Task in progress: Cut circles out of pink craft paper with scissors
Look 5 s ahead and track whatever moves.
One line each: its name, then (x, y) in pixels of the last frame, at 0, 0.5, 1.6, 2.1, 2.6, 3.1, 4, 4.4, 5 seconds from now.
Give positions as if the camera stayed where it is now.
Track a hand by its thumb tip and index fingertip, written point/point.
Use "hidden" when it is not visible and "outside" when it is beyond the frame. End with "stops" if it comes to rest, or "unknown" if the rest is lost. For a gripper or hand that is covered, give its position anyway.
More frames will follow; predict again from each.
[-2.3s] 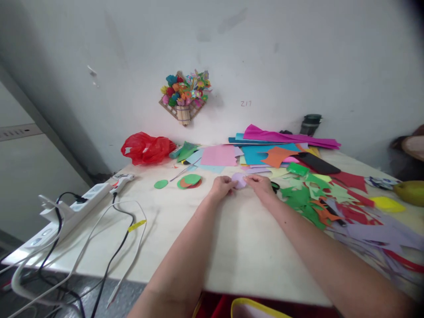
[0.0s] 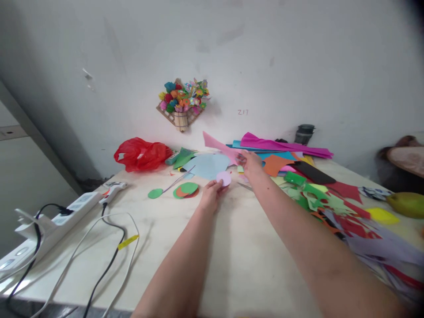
lavender paper circle: (224, 178) (229, 181) (231, 186) (230, 185) (232, 186) stops
pink craft paper sheet: (223, 148) (224, 173) (237, 175) (238, 176) (238, 177) (238, 178) stops
left hand: (224, 180)/(221, 183) (230, 183)/(229, 186) (231, 186)/(225, 191) (232, 188)/(226, 192) (210, 177)/(218, 178) (218, 177)/(225, 181) (231, 184)/(228, 190) (231, 183)/(229, 189) (232, 182)/(230, 193)
right hand: (241, 151)/(243, 152) (229, 189)/(230, 187) (234, 181)/(234, 184) (233, 181)/(235, 185) (232, 183)/(236, 185) (231, 185)/(237, 187) (232, 184)/(237, 189) stops

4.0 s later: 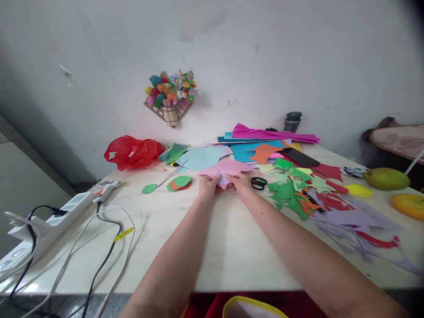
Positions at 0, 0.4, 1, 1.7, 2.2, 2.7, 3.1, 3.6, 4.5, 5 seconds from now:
right hand: (223, 174)/(229, 178) (223, 174)/(230, 180) (223, 173)/(231, 180) (222, 173)/(232, 179) (223, 174)/(232, 180) (222, 174)/(232, 180) (223, 174)/(231, 181) (226, 171)/(228, 171) (224, 174)/(229, 173) (236, 166)/(237, 177)

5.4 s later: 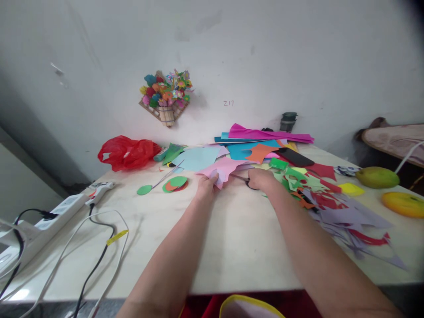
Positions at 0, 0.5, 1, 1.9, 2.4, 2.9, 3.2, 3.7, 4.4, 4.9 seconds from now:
lavender paper circle: (216, 177) (214, 176) (213, 173) (216, 166) (216, 167) (217, 163) stops
pink craft paper sheet: (223, 167) (221, 166) (219, 164) (221, 159) stops
black-handled scissors: (246, 180) (246, 179) (251, 182) (235, 177) (232, 179) stops
right hand: (251, 183)/(250, 181) (251, 183)/(247, 180) (250, 189)/(249, 184) (229, 180)/(234, 183) (223, 174)/(229, 181) (222, 173)/(224, 179) (221, 171)/(224, 177) (221, 171)/(224, 178) (219, 171)/(224, 179) (218, 173)/(222, 178)

